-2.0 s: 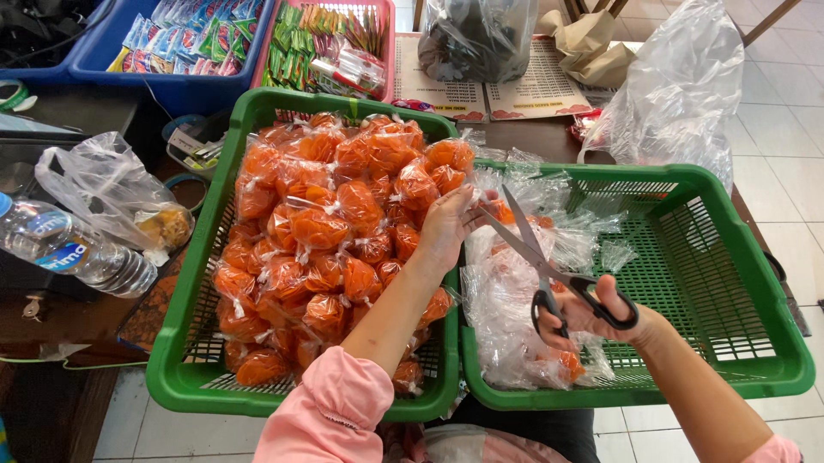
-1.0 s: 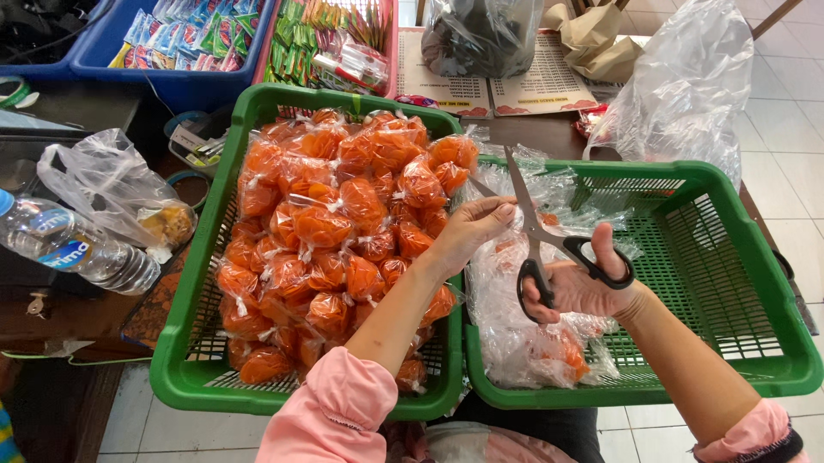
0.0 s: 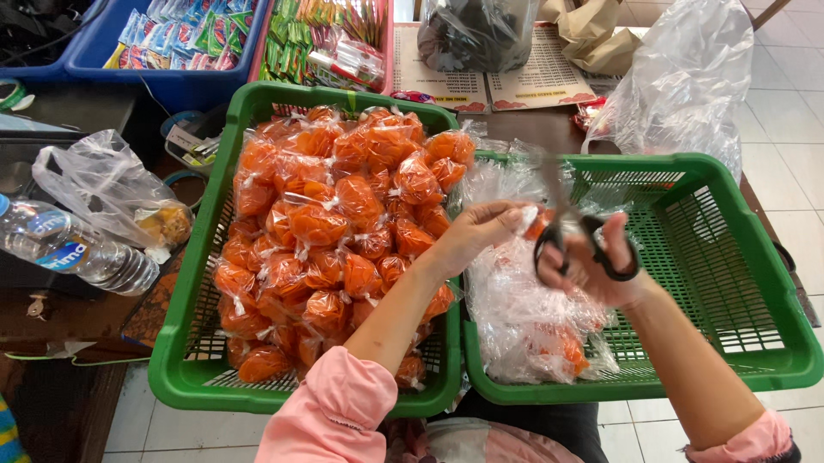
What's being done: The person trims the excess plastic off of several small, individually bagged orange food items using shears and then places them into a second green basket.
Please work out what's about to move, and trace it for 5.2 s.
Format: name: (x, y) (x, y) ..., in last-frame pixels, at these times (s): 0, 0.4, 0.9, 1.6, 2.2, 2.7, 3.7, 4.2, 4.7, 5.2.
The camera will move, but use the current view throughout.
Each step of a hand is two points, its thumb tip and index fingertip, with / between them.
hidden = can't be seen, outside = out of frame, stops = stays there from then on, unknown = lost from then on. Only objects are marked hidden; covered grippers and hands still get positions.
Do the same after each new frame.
black-handled metal shears: (564, 213) (594, 185) (482, 193) (543, 187) (577, 189) (617, 192) (582, 269) (554, 250) (545, 245) (544, 244)
small bag of orange food: (537, 223) (541, 232) (440, 204) (404, 224) stops
small bag of orange food: hidden hidden hidden (526, 218) (549, 197) (558, 176) (486, 211) (536, 224) (543, 223) (542, 222)
left hand: (522, 210)/(528, 218) (520, 203)/(526, 208) (524, 235)/(517, 244) (522, 295)/(514, 287) (545, 252)/(537, 237) (556, 245)/(535, 238) (476, 196)/(469, 175) (485, 214)/(488, 211) (504, 226)/(494, 226) (506, 235)/(501, 235)
right hand: (621, 216)/(558, 262) (542, 227)/(552, 219) (440, 217)/(454, 175) (536, 226)/(545, 210) (541, 208)/(562, 206) (556, 185)/(569, 198) (642, 278)/(599, 329) (616, 242)/(561, 308) (609, 237)/(551, 306) (609, 242)/(543, 309)

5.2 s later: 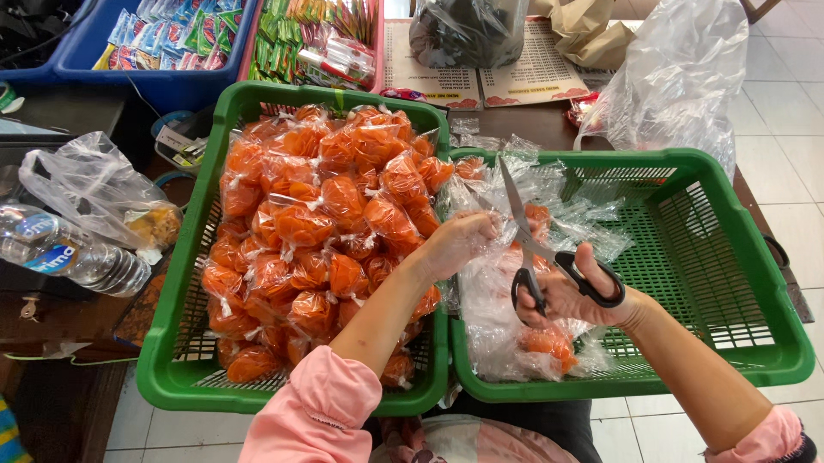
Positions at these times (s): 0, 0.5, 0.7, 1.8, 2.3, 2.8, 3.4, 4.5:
black-handled metal shears: (529, 244) (612, 194) (593, 193) (456, 111) (500, 107) (344, 175) (336, 147) (521, 181)
small bag of orange food: (528, 221) (534, 230) (531, 238) (353, 201) stops
small bag of orange food: (470, 168) (470, 168) (470, 168) (457, 174) (489, 162) (393, 184) (342, 197) hidden
left hand: (492, 235)/(486, 235) (488, 234)/(485, 235) (493, 237)/(488, 238) (514, 295)/(518, 268) (511, 300)/(516, 268) (510, 285)/(508, 267) (513, 292)/(512, 263) (540, 307)/(520, 271)
right hand: (593, 242)/(530, 309) (575, 217)/(575, 223) (560, 230)/(559, 229) (445, 159)/(463, 141) (506, 148)/(515, 137) (373, 209)/(374, 185) (350, 179)/(354, 163) (498, 218)/(521, 210)

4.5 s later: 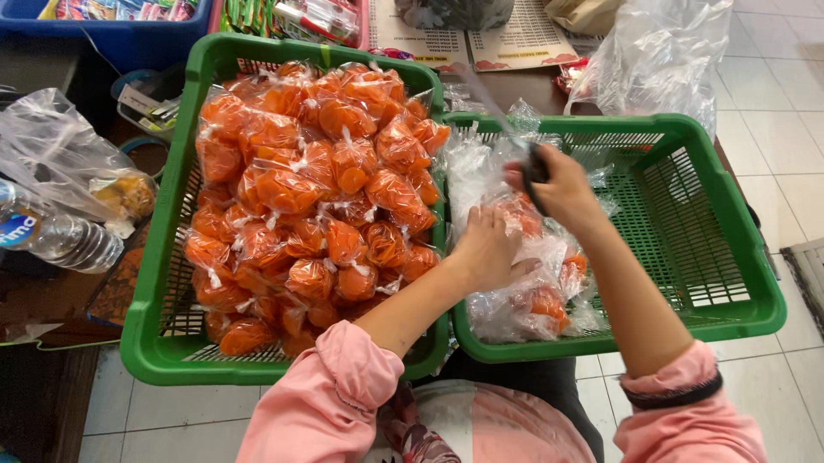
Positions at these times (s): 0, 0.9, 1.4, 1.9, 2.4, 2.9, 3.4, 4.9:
black-handled metal shears: (518, 141) (549, 151) (590, 194) (553, 224) (528, 206) (522, 202) (599, 142) (511, 142)
small bag of orange food: (520, 212) (528, 207) (498, 191) (493, 183) (506, 195) (514, 191) (519, 174) (375, 232)
left hand: (535, 269)/(513, 236) (527, 211)/(530, 185) (491, 170)/(496, 175) (485, 156)/(489, 154) (500, 174)/(506, 163) (507, 173)/(516, 168) (506, 170)/(516, 166) (519, 241)/(513, 239)
right hand: (494, 181)/(516, 172) (539, 193)/(557, 179) (633, 224)/(587, 249) (609, 215)/(562, 282) (582, 193)/(534, 265) (577, 188)/(518, 263) (597, 163)/(572, 192) (519, 191)/(521, 166)

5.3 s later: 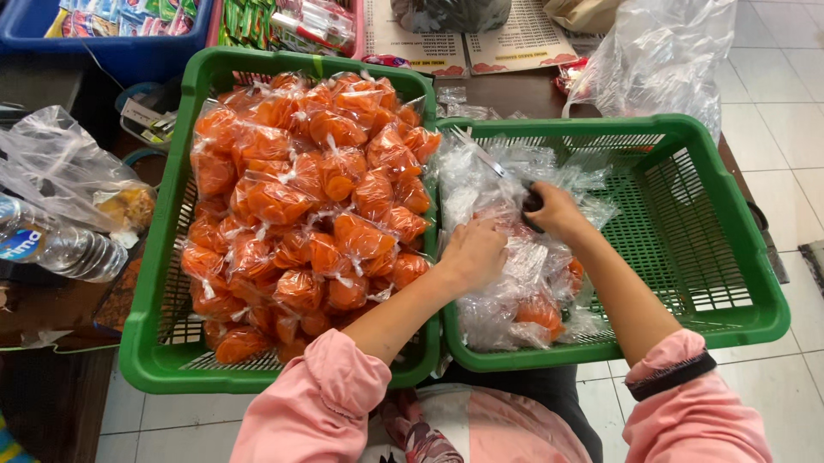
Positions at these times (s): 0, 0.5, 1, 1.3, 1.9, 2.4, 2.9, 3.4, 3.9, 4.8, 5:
black-handled metal shears: (510, 179) (601, 160) (589, 176) (549, 244) (523, 214) (520, 204) (519, 207) (562, 163) (442, 149) (360, 162) (503, 168)
small bag of orange food: (518, 224) (550, 186) (528, 197) (486, 190) (489, 207) (491, 207) (506, 215) (518, 196) (412, 160) hidden hidden
left hand: (506, 251)/(499, 248) (517, 221)/(513, 212) (491, 183)/(501, 195) (462, 167)/(472, 172) (482, 174)/(485, 181) (483, 177)/(488, 187) (496, 188)/(499, 194) (488, 179)/(492, 190) (503, 228)/(504, 231) (498, 222)/(497, 218) (498, 219)/(504, 215)
right hand: (517, 219)/(527, 198) (559, 188)/(572, 186) (545, 205)/(556, 211) (587, 255)/(550, 295) (575, 203)/(535, 273) (571, 184)/(544, 259) (573, 194)/(534, 269) (516, 206)/(530, 192) (415, 181)/(431, 146) (384, 193)/(385, 165) (464, 184)/(483, 166)

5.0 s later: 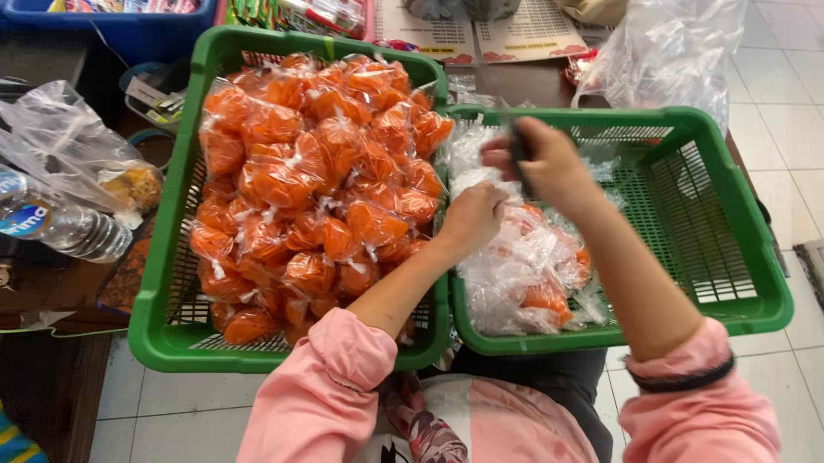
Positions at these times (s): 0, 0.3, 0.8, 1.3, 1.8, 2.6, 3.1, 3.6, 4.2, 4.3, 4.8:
black-handled metal shears: (518, 148) (548, 170) (554, 171) (626, 126) (566, 189) (538, 185) (535, 185) (626, 129) (594, 86) (524, 104) (290, 141)
small bag of orange food: hidden (528, 213) (544, 193) (559, 141) (479, 169) (503, 178) (519, 165) (535, 161) (523, 136) (466, 156) (403, 168)
left hand: (506, 204)/(511, 201) (500, 228)/(499, 234) (513, 214)/(506, 214) (537, 200)/(523, 181) (470, 137)/(480, 146) (498, 150)/(501, 156) (506, 160)/(515, 159) (501, 150)/(515, 155) (508, 175)/(511, 183) (518, 192)/(517, 197) (502, 202)/(516, 188)
right hand: (479, 163)/(497, 146) (544, 213)/(554, 192) (558, 205)/(559, 185) (569, 146)/(586, 145) (640, 197)/(557, 244) (609, 167)/(548, 246) (605, 163)/(546, 243) (576, 169)/(579, 161) (509, 156)/(523, 123) (465, 176)/(484, 136) (339, 187)/(347, 149)

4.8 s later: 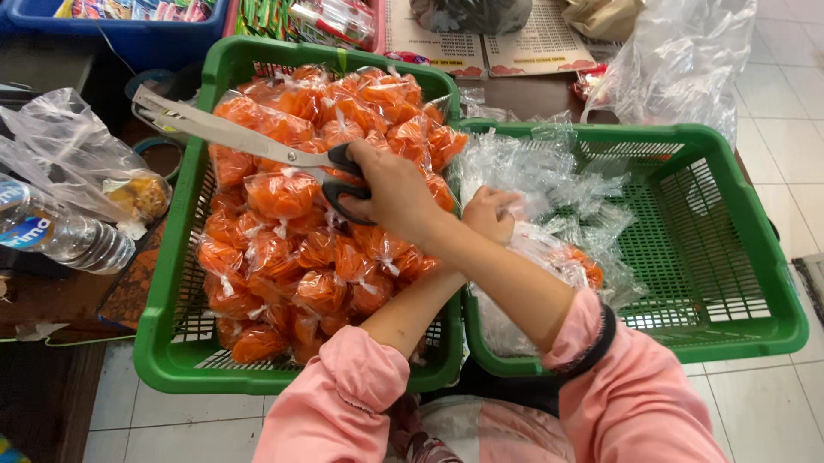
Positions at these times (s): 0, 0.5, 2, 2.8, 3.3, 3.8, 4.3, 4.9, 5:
black-handled metal shears: (296, 157) (537, 175) (583, 197) (556, 218) (550, 207) (548, 211) (614, 151) (482, 182) (410, 175)
small bag of orange food: (412, 188) (351, 199) stops
small bag of orange food: hidden (512, 223) (508, 196) (518, 192) (528, 180) (539, 188) (558, 197) (449, 185) (409, 200)
left hand: (507, 217)/(521, 204) (519, 280)/(507, 271) (500, 172)/(507, 186) (511, 176)/(517, 177) (517, 186)/(526, 186) (528, 198)/(536, 199) (528, 188)/(532, 196) (527, 249)/(525, 245) (525, 253)/(524, 250)
right hand: (345, 204)/(354, 166) (522, 219)/(537, 198) (580, 233)/(573, 229) (632, 206)/(570, 278) (623, 191)/(563, 268) (618, 191)/(554, 269) (579, 178)/(574, 182) (449, 210)/(467, 175) (423, 219)/(433, 184)

